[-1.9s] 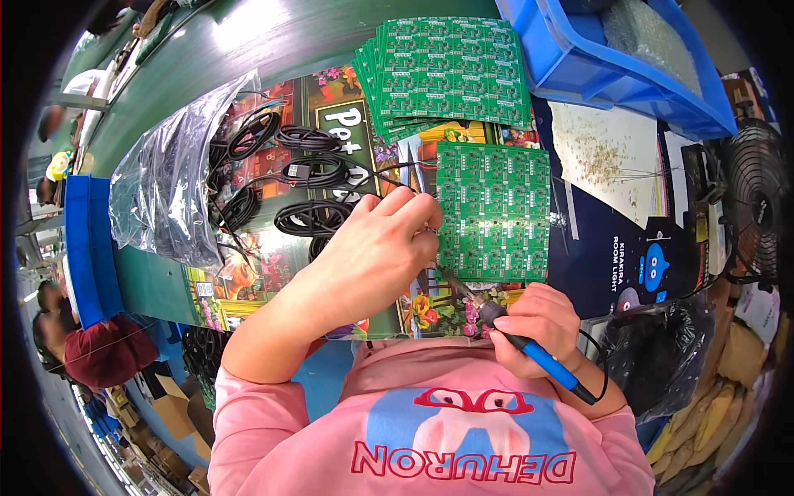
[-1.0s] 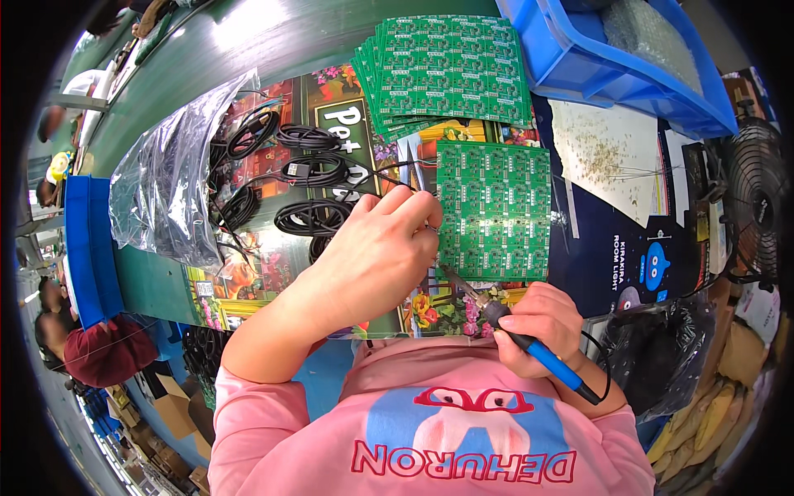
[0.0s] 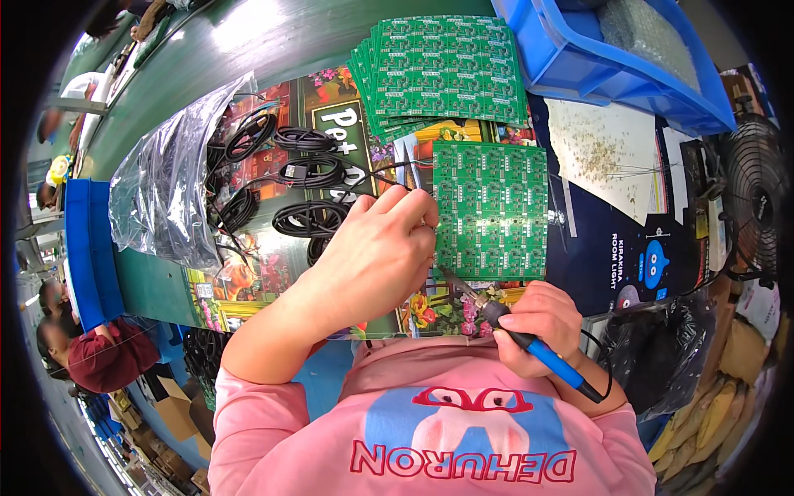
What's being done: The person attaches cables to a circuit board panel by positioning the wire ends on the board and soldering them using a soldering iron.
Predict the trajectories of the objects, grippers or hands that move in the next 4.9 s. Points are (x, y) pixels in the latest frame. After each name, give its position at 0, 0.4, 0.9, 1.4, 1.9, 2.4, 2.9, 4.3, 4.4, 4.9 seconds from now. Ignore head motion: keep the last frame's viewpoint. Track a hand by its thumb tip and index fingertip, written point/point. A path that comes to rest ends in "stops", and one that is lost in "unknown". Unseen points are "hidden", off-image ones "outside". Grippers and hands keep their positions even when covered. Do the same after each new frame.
blue soldering iron: (522, 337) (527, 336) (528, 329) (527, 331) (522, 333) (521, 335) (523, 337) (600, 270) (623, 263) (636, 260)
right hand: (494, 328)/(505, 321) (498, 327)/(512, 319) (500, 325)/(519, 315) (499, 328)/(515, 317) (495, 326)/(510, 317) (492, 330)/(507, 319) (498, 331)/(511, 323) (577, 260)/(604, 245) (606, 254)/(626, 245) (625, 242)/(637, 236)

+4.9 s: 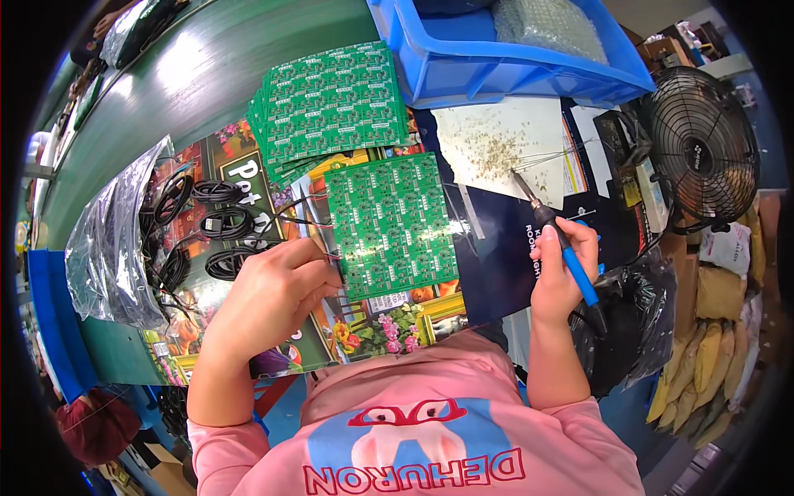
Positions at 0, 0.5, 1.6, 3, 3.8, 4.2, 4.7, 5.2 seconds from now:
blue soldering iron: (560, 244) (515, 287) (457, 335) (487, 292) (452, 262) (438, 261) (451, 253) (449, 254)
left hand: (326, 290)/(326, 285) (336, 296)/(333, 293) (338, 293)/(332, 291) (201, 235)/(196, 227) (375, 267)/(372, 259) (379, 274)/(376, 263) (389, 278)/(385, 268) (392, 288)/(392, 277)
right hand: (543, 229)/(555, 221) (499, 288)/(514, 270) (434, 336)/(444, 321) (469, 297)/(483, 278) (417, 278)/(423, 263) (405, 282)/(406, 263) (411, 273)/(422, 251) (412, 271)/(421, 254)

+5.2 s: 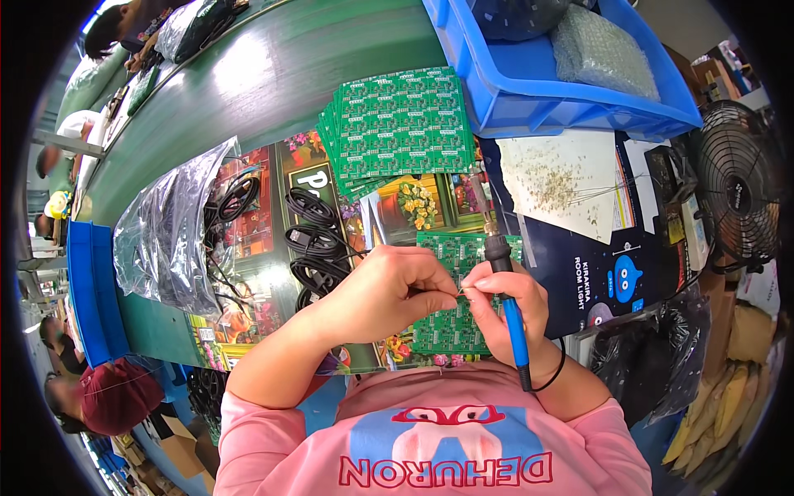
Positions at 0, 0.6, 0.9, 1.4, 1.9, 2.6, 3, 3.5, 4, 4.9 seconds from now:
blue soldering iron: (504, 279) (520, 297) (532, 310) (519, 304) (514, 310) (521, 309) stops
left hand: (447, 305)/(449, 295) (422, 263)/(415, 262) (417, 251)/(412, 246) (417, 249)/(411, 245) (417, 250)/(411, 247) (419, 246)/(411, 245) (423, 241)/(413, 239) (427, 246)/(412, 245) stops
right hand: (468, 291)/(479, 277) (489, 302)/(504, 282) (503, 315)/(527, 292) (495, 312)/(512, 291) (490, 314)/(501, 295) (499, 312)/(510, 295) stops

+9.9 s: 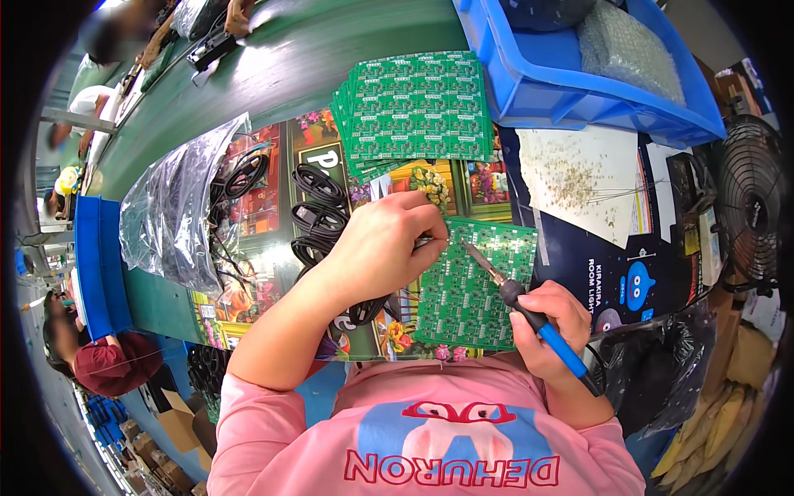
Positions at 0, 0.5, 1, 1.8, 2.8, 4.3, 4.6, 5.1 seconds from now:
blue soldering iron: (532, 315) (525, 316) (520, 316) (521, 316) (543, 301) (551, 296) (550, 298) (542, 313)
green circuit board panel: (475, 284) (475, 284) (475, 284) (475, 284) (472, 254) (463, 253) stops
coiled black cable: (365, 309) (364, 310) (365, 311) (366, 311) (354, 260) (354, 260) (354, 260) hidden
coiled black cable: (246, 175) (246, 175) (246, 175) (246, 175) (246, 175) (270, 193) stops
left hand: (438, 246)/(433, 238) (436, 243)/(432, 236) (433, 244)/(431, 235) (432, 245)/(430, 236) (425, 219)/(426, 214) (260, 181)/(259, 174) (171, 182)/(180, 173) (375, 237)/(401, 214)
right hand: (511, 311)/(524, 298) (504, 315)/(514, 300) (499, 315)/(508, 299) (500, 314)/(508, 299) (526, 300)/(542, 287) (541, 299)/(551, 286) (539, 303)/(548, 289) (523, 311)/(541, 299)

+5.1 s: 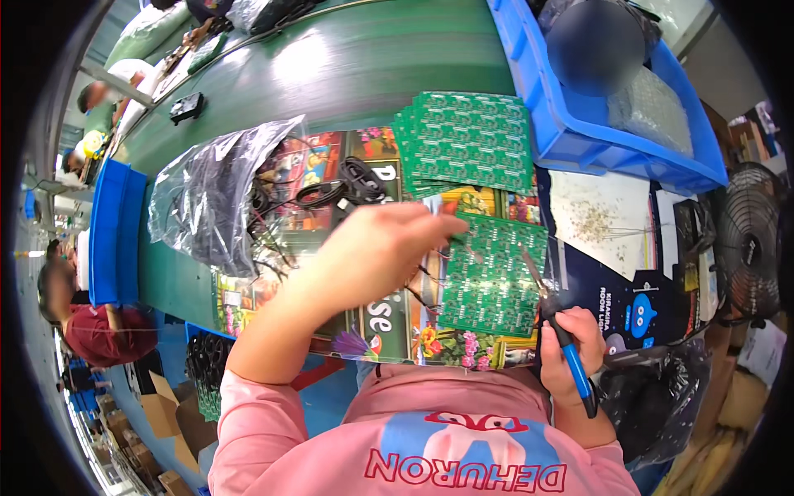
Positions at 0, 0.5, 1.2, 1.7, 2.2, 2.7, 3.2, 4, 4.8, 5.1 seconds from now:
blue soldering iron: (560, 330) (540, 289) (529, 293) (525, 294) (527, 288) (579, 306) (618, 299) (562, 337) (532, 325) (529, 326)
coiled black cable: hidden hidden hidden hidden hidden hidden hidden (368, 326) (383, 315) (383, 315)
left hand: (427, 247)/(454, 229) (459, 274)/(464, 267) (472, 281)/(471, 274) (471, 284)/(466, 277) (474, 291)/(467, 284) (465, 290)/(456, 287) (459, 284)/(450, 281) (458, 281)/(448, 277) (451, 260)/(444, 259) (450, 259)/(442, 257)
right hand: (542, 328)/(560, 316) (503, 298)/(517, 283) (492, 296)/(508, 284) (487, 304)/(504, 290) (487, 301)/(504, 281) (554, 307)/(582, 291) (606, 292)/(618, 287) (539, 339)/(560, 326) (510, 323)/(526, 310) (507, 324)/(523, 310)

